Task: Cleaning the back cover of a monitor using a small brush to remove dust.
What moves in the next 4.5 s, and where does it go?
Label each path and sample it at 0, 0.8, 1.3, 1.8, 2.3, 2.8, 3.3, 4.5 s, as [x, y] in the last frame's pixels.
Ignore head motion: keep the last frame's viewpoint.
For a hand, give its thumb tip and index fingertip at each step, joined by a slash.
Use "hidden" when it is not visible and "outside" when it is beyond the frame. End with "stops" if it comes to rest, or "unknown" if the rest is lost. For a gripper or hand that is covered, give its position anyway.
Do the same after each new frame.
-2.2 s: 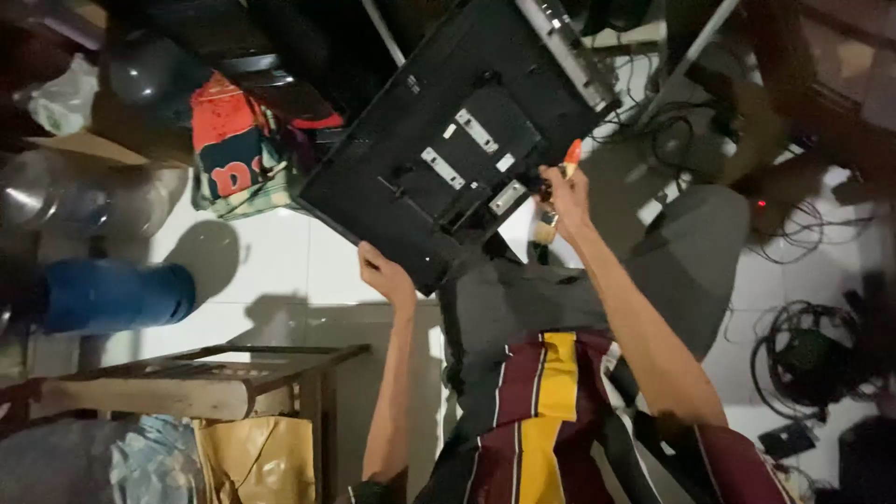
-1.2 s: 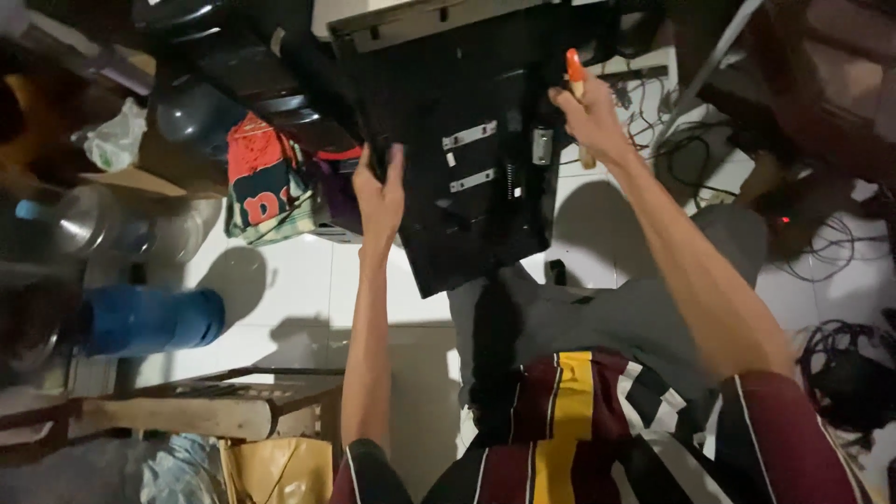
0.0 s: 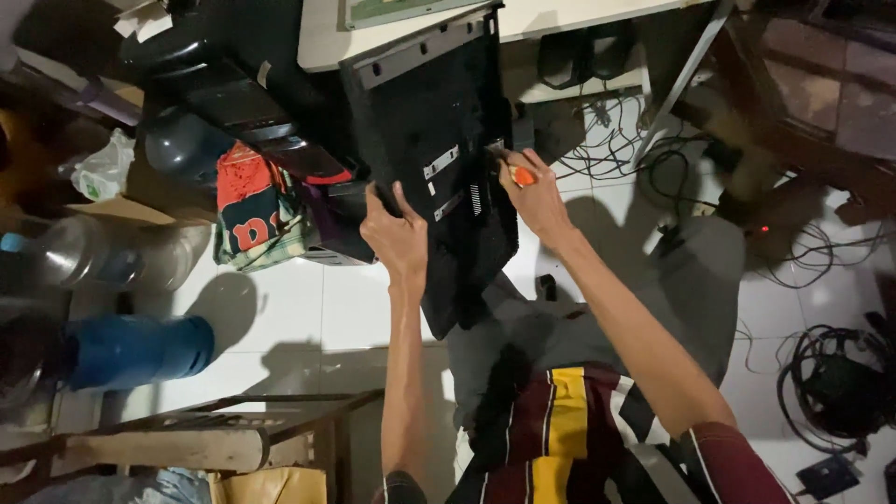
black monitor back cover: [437, 175] [409, 204] [396, 221] [397, 227] [400, 231] [400, 232] [404, 228] [405, 225]
small brush with orange-tipped handle: [511, 165] [553, 196] [498, 219] [483, 200] [482, 194] [488, 207] [494, 208] [500, 242]
left hand: [395, 182]/[388, 183] [349, 181]/[331, 170] [339, 213]/[325, 201] [331, 226]/[316, 217] [334, 228]/[324, 221] [335, 230]/[330, 217] [345, 226]/[333, 214] [341, 222]/[330, 209]
right hand: [499, 167]/[500, 162] [539, 189]/[542, 199] [496, 218]/[494, 215] [481, 203]/[482, 209] [472, 192]/[471, 189] [483, 218]/[494, 220] [490, 218]/[500, 218] [495, 243]/[496, 247]

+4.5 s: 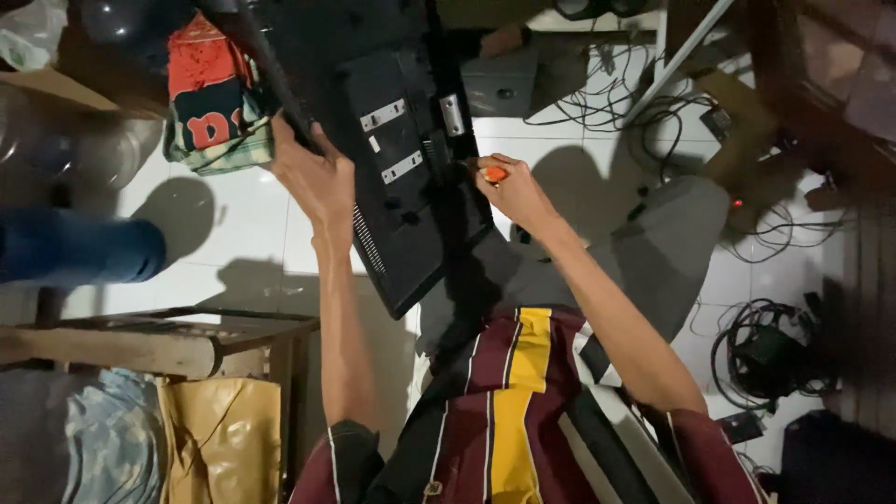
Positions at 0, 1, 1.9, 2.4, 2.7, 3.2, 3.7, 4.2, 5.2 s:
small brush with orange-tipped handle: [484, 171] [496, 186] [507, 187] [506, 189] [504, 194] [513, 194] [535, 200] [515, 191] [502, 175]
left hand: [308, 124]/[295, 106] [308, 122]/[292, 99] [321, 122]/[302, 109] [318, 125]/[301, 106] [315, 125]/[297, 109] [306, 125]/[293, 108] [305, 129]/[293, 122] [305, 131]/[285, 122] [300, 129]/[278, 115]
right hand: [480, 171]/[480, 175] [501, 197]/[508, 201] [508, 199]/[525, 207] [509, 197]/[514, 201] [511, 200]/[511, 201] [512, 202]/[508, 194] [542, 215]/[543, 212] [506, 192]/[505, 185] [492, 174]/[487, 170]

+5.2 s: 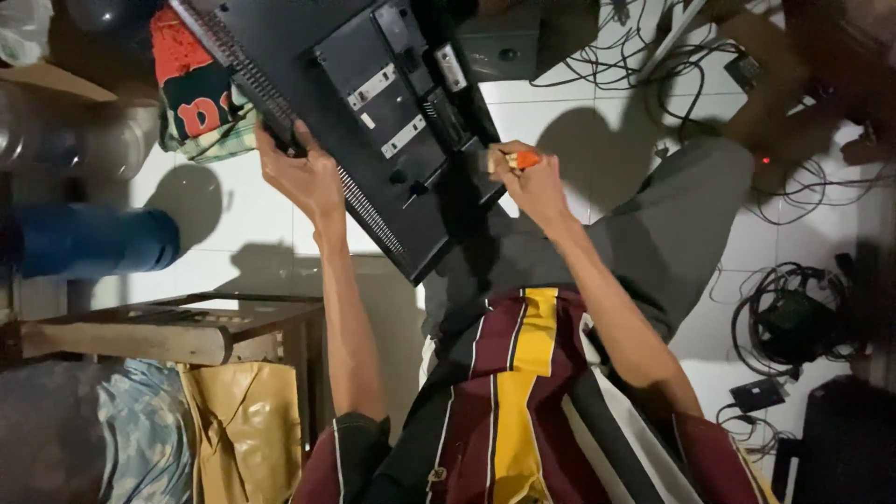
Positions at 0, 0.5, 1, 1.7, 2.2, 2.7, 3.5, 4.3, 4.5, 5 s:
black monitor back cover: [375, 112] [380, 114] [374, 122] [381, 127] [391, 130] [387, 129] [391, 138] [401, 151] [400, 154] [415, 163]
small brush with orange-tipped handle: [504, 162] [450, 188] [452, 158] [461, 163] [451, 135] [468, 108] [428, 115] [479, 32] [487, 61] [481, 18]
left hand: [294, 122]/[271, 109] [302, 118]/[281, 108] [303, 130]/[288, 114] [307, 134]/[296, 118] [320, 128]/[311, 109] [314, 131]/[301, 114] [324, 135]/[314, 120] [325, 143]/[318, 134] [324, 144]/[313, 136] [338, 148]/[333, 137]
right hand: [494, 161]/[488, 158] [446, 191]/[436, 182] [443, 162]/[436, 141] [447, 163]/[442, 156] [441, 140]/[439, 129] [457, 111]/[453, 99] [411, 129]/[412, 113] [477, 34]/[463, 18] [478, 58]/[469, 59] [463, 19]/outside

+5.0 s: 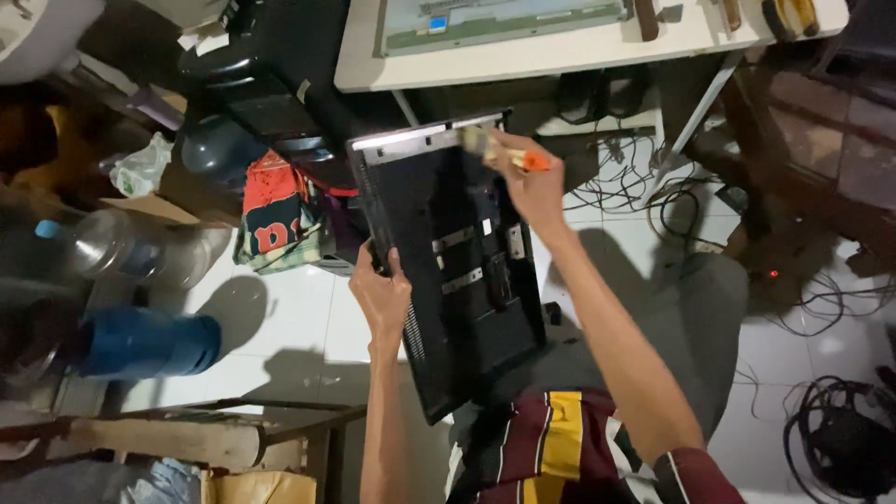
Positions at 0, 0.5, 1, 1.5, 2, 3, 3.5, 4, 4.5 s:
black monitor back cover: [449, 260] [466, 269] [467, 272] [458, 277] [453, 273] stops
small brush with orange-tipped handle: [504, 153] [424, 178] [434, 181] [534, 156] [532, 167] [541, 165] [546, 162] [546, 173] [527, 171]
left hand: [388, 248]/[384, 239] [404, 255]/[398, 243] [410, 259]/[404, 244] [400, 263]/[392, 253] [392, 268]/[383, 258] [397, 267]/[388, 256] [393, 265]/[383, 253] stops
right hand: [490, 154]/[489, 138] [401, 181]/[399, 172] [420, 184]/[414, 177] [522, 156]/[520, 148] [527, 165]/[522, 162] [534, 168]/[531, 160] [537, 160]/[533, 154] [541, 179]/[547, 175] [525, 177]/[521, 175]

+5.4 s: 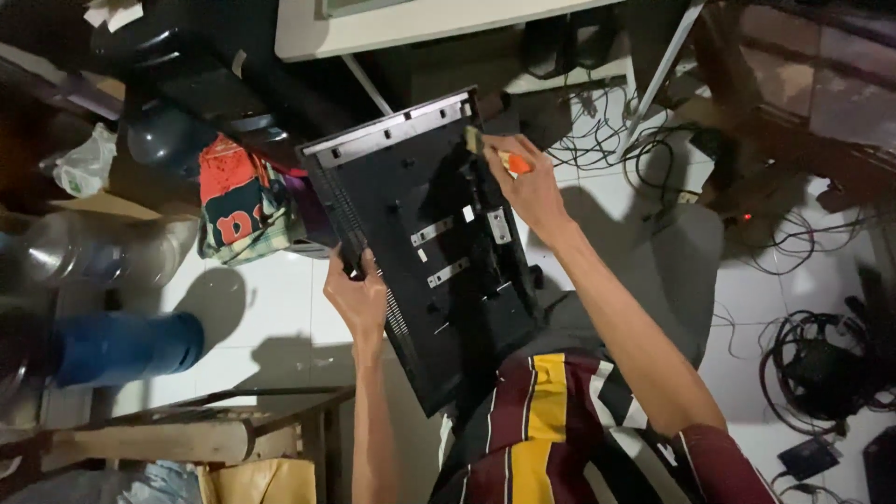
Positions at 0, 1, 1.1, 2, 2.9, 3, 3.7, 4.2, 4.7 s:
black monitor back cover: [427, 252] [422, 248] [426, 250] [426, 231] [400, 219] [394, 210] [383, 203] [386, 208] [389, 209]
small brush with orange-tipped handle: [497, 154] [486, 177] [493, 171] [498, 155] [495, 210] [519, 196] [523, 217] [530, 209] [479, 230]
left hand: [364, 251]/[352, 239] [363, 250]/[356, 239] [367, 249]/[359, 239] [361, 232]/[358, 219] [336, 209]/[330, 194] [327, 196]/[317, 180] [324, 156]/[313, 136] [328, 156]/[314, 137] [335, 162]/[330, 123]
right hand: [486, 151]/[481, 148] [475, 186]/[492, 190] [483, 181]/[514, 199] [503, 168]/[528, 177] [499, 215]/[517, 223] [502, 200]/[534, 225] [514, 225]/[509, 211] [523, 209]/[533, 215] [495, 243]/[479, 223]

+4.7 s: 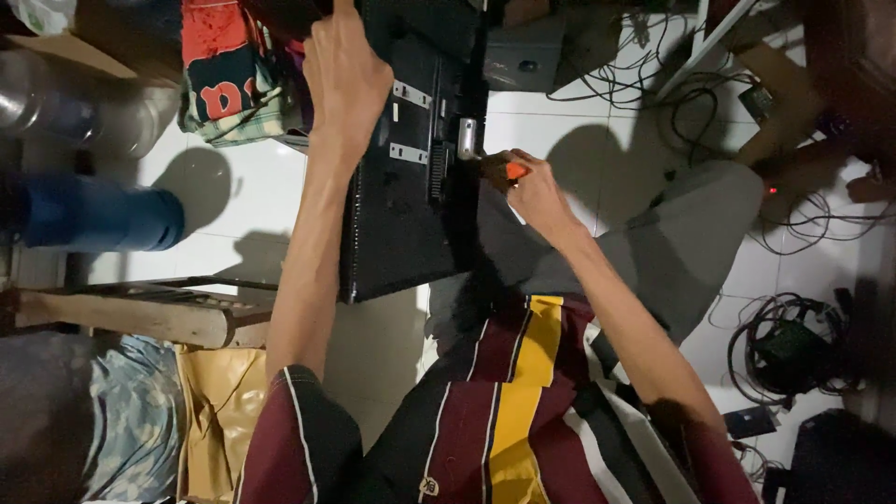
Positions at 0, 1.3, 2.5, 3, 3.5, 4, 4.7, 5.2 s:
black monitor back cover: [409, 126] [420, 149] [392, 90] [371, 66] [381, 68] [383, 67] [393, 58] [387, 57]
small brush with orange-tipped handle: [501, 169] [527, 117] [589, 168] [574, 172] [467, 159] [468, 156] [465, 159] [451, 154]
left hand: [353, 55]/outside [370, 81]/[348, 7] [311, 51]/outside [294, 37]/outside [310, 37]/outside [314, 34]/outside [323, 10]/[320, 7] [317, 5]/[311, 3]
right hand: [516, 187]/[502, 162] [527, 122]/[526, 114] [593, 152]/[589, 170] [581, 171]/[581, 184] [476, 167]/[461, 160] [476, 162]/[475, 152] [483, 179]/[466, 172] [464, 166]/[461, 163]

